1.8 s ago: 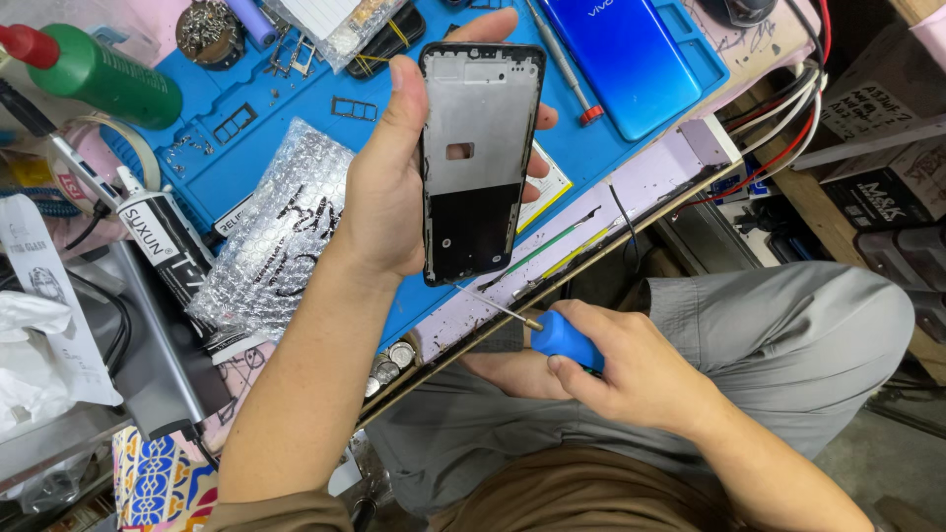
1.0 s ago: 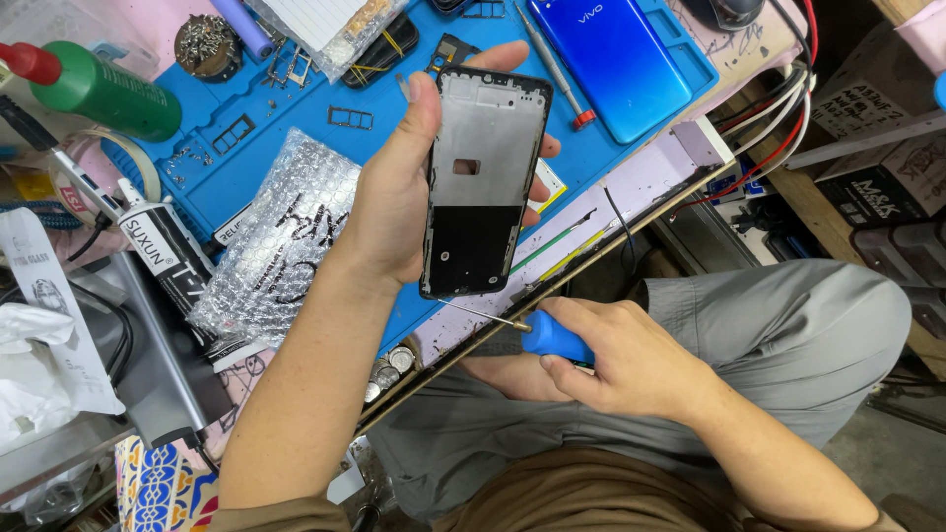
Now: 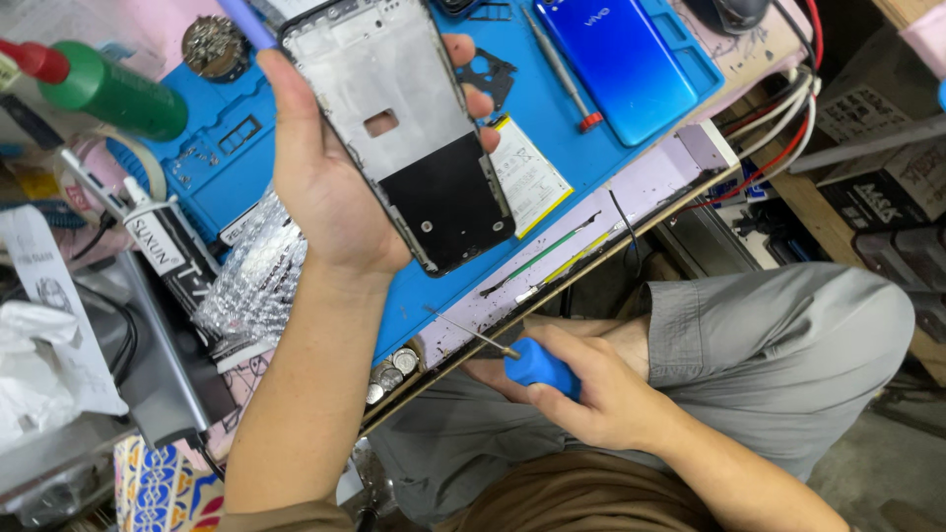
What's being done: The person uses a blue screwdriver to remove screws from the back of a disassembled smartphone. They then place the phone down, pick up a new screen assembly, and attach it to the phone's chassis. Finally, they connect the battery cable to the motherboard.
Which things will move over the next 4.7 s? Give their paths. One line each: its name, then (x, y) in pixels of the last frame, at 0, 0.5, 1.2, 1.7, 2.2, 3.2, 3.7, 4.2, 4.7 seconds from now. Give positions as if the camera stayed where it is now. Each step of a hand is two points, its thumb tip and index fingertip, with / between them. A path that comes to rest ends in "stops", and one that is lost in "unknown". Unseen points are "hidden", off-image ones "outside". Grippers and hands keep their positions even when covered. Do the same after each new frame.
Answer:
black and silver phone chassis: (406, 136) (410, 131) (498, 186) (493, 197) (466, 169) (555, 216) (608, 231) (631, 279) (718, 250)
blue-handled screwdriver tool: (534, 365) (541, 357) (580, 331) (568, 342) (567, 362) (596, 298) (643, 296) (684, 332) (768, 308)
left hand: (261, 62)/(424, 36) (256, 68)/(406, 45) (440, 71)/(528, 51) (435, 84)/(524, 62) (362, 61)/(475, 33) (507, 111)/(590, 104) (566, 222)/(598, 189) (543, 261)/(526, 265) (590, 295)/(549, 272)
right hand: (529, 391)/(514, 347) (544, 385)/(528, 345) (578, 360)/(568, 313) (569, 372)/(552, 321) (570, 390)/(551, 344) (612, 323)/(577, 262) (637, 328)/(639, 283) (674, 371)/(678, 315) (769, 339)/(749, 281)

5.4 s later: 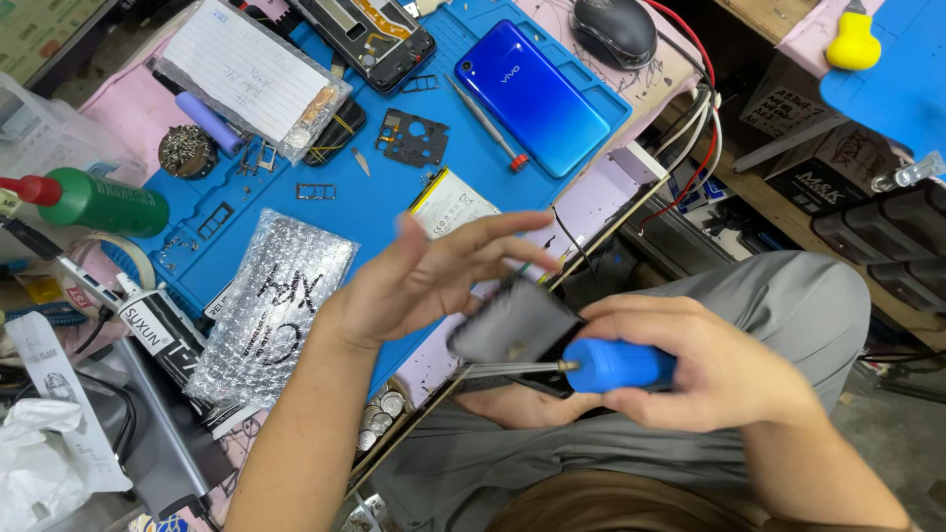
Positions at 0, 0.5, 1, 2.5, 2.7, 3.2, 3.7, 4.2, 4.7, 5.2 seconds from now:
black and silver phone chassis: (525, 334) (504, 331) (415, 180) (367, 170) (357, 166) (343, 172) (376, 181) (426, 201) stops
blue-handled screwdriver tool: (603, 365) (575, 345) (524, 344) (469, 389) (462, 394) (477, 396) (513, 363) (529, 328) (528, 334) (536, 332)
left hand: (398, 215)/(541, 222) (528, 303)/(567, 266) (346, 170)/(449, 142) (289, 176)/(418, 160) (272, 176)/(405, 156) (242, 182)/(372, 138) (279, 165)/(409, 135) (356, 164)/(462, 173) (354, 158)/(462, 169) (354, 157)/(463, 178)
right hand: (619, 405)/(589, 346) (613, 383)/(586, 322) (525, 375)/(516, 326) (469, 409)/(454, 389) (464, 419)/(446, 396) (477, 417)/(461, 384) (514, 389)/(503, 343) (529, 356)/(510, 309) (531, 358)/(511, 312) (537, 357)/(519, 312)

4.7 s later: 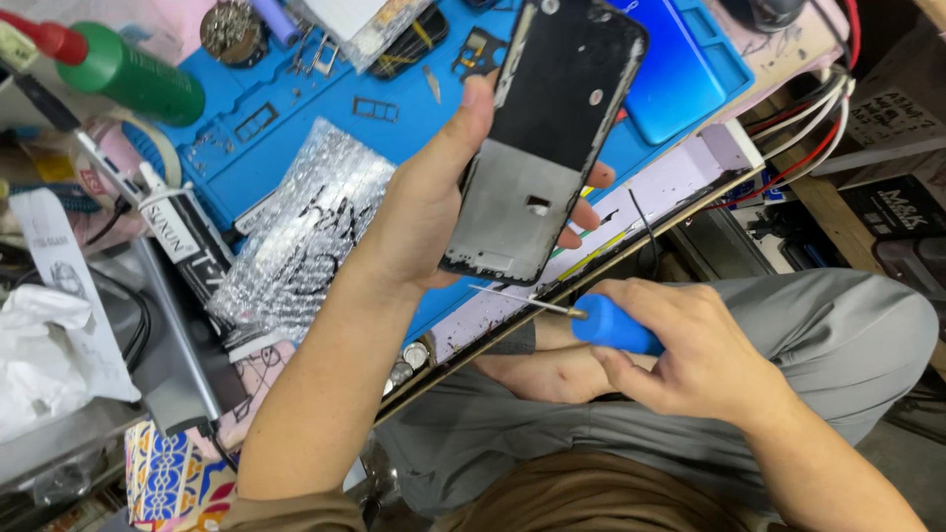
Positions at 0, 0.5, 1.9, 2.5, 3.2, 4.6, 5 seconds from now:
black and silver phone chassis: (541, 143) (543, 151) (487, 115) (492, 116) (475, 112) (501, 129) (486, 120)
blue-handled screwdriver tool: (606, 322) (615, 321) (602, 323) (585, 331) (551, 348) (531, 325) (516, 326)
left hand: (473, 80)/(589, 119) (478, 79)/(590, 130) (383, 96)/(527, 76) (380, 111)/(513, 86) (347, 106)/(522, 109) (402, 138)/(557, 114) (380, 135)/(551, 119)
right hand: (602, 348)/(591, 294) (608, 347)/(600, 295) (595, 351)/(592, 296) (578, 362)/(572, 308) (550, 377)/(534, 331) (525, 352)/(520, 305) (508, 350)/(505, 308)

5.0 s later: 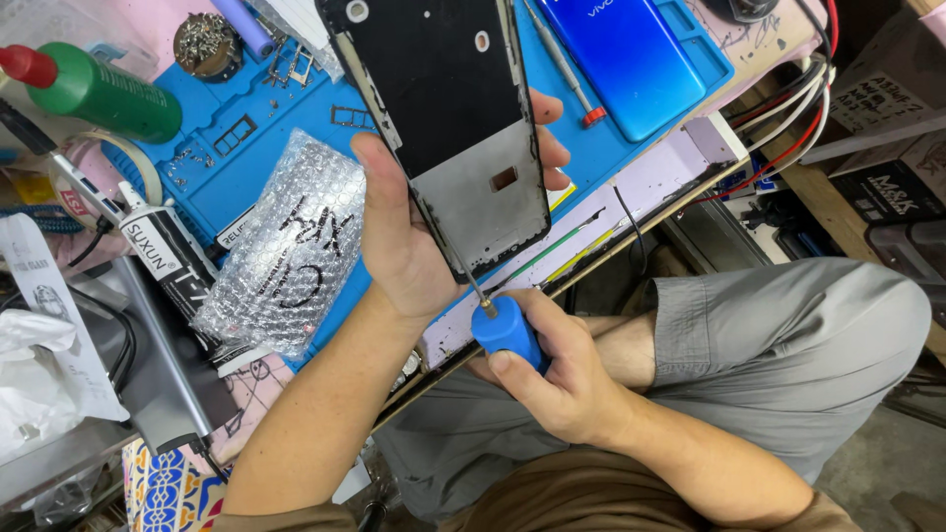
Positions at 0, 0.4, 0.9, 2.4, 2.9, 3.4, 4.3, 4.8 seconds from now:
black and silver phone chassis: (455, 130) (466, 136) (497, 147) (526, 198) (531, 197) (530, 200) (530, 191) (441, 123)
blue-handled screwdriver tool: (503, 331) (502, 327) (527, 319) (581, 301) (585, 297) (572, 315) (564, 322) (499, 335)
left hand: (346, 150)/(523, 126) (358, 146)/(533, 130) (397, 128)/(549, 136) (486, 147)/(556, 147) (487, 147)/(547, 151) (489, 145)/(550, 161) (477, 137)/(562, 167) (324, 117)/(491, 115)
right hand: (495, 356)/(491, 313) (497, 349)/(492, 310) (522, 346)/(518, 296) (576, 329)/(572, 272) (576, 327)/(573, 273) (566, 345)/(559, 295) (558, 351)/(554, 305) (494, 365)/(485, 328)

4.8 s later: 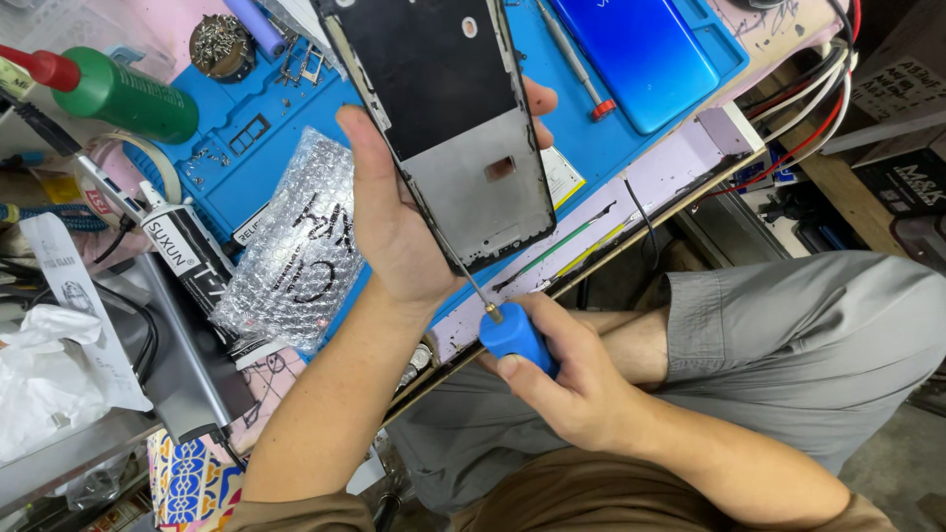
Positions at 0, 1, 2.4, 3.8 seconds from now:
black and silver phone chassis: (451, 121) (469, 140) (427, 130) (667, 212)
blue-handled screwdriver tool: (510, 334) (510, 319) (515, 346) (682, 313)
left hand: (335, 117)/(501, 112) (359, 143)/(518, 131) (307, 126)/(464, 106) (559, 240)/(572, 223)
right hand: (504, 364)/(495, 326) (506, 347)/(498, 308) (515, 376)/(503, 334) (665, 347)/(666, 292)

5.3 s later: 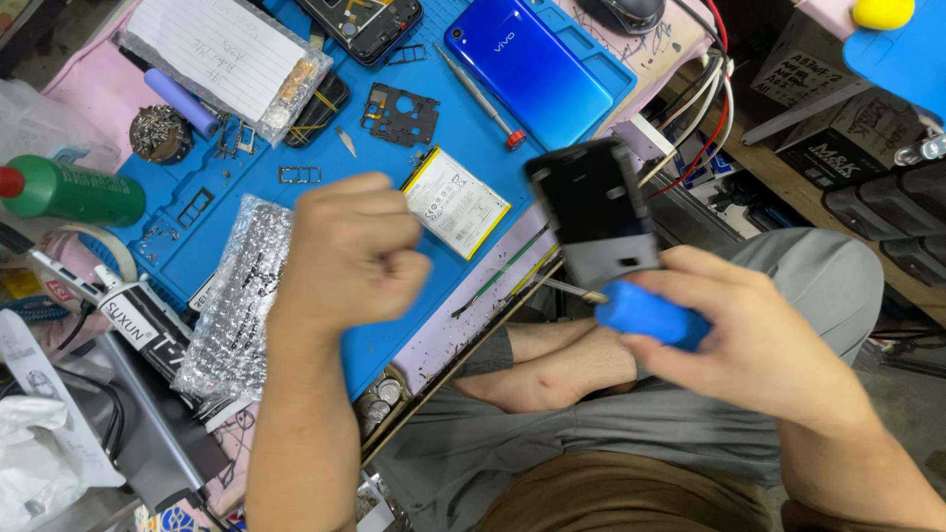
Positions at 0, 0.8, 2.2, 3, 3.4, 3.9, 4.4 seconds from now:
black and silver phone chassis: (596, 222) (490, 282) (440, 298) (434, 307) (440, 310) (443, 320) (434, 319)
blue-handled screwdriver tool: (639, 310) (553, 364) (610, 304) (619, 309) (607, 311) (582, 300) (584, 296)
left hand: (402, 254)/(390, 253) (401, 276)/(482, 134) (368, 219)/(521, 201) (383, 210)/(527, 226) (392, 198)/(531, 204) (406, 198)/(537, 202) (383, 192)/(529, 198)
right hand: (634, 341)/(628, 284) (563, 401)/(530, 352) (606, 332)/(600, 286) (615, 340)/(606, 285) (601, 340)/(590, 287) (577, 329)/(566, 279) (578, 327)/(571, 280)

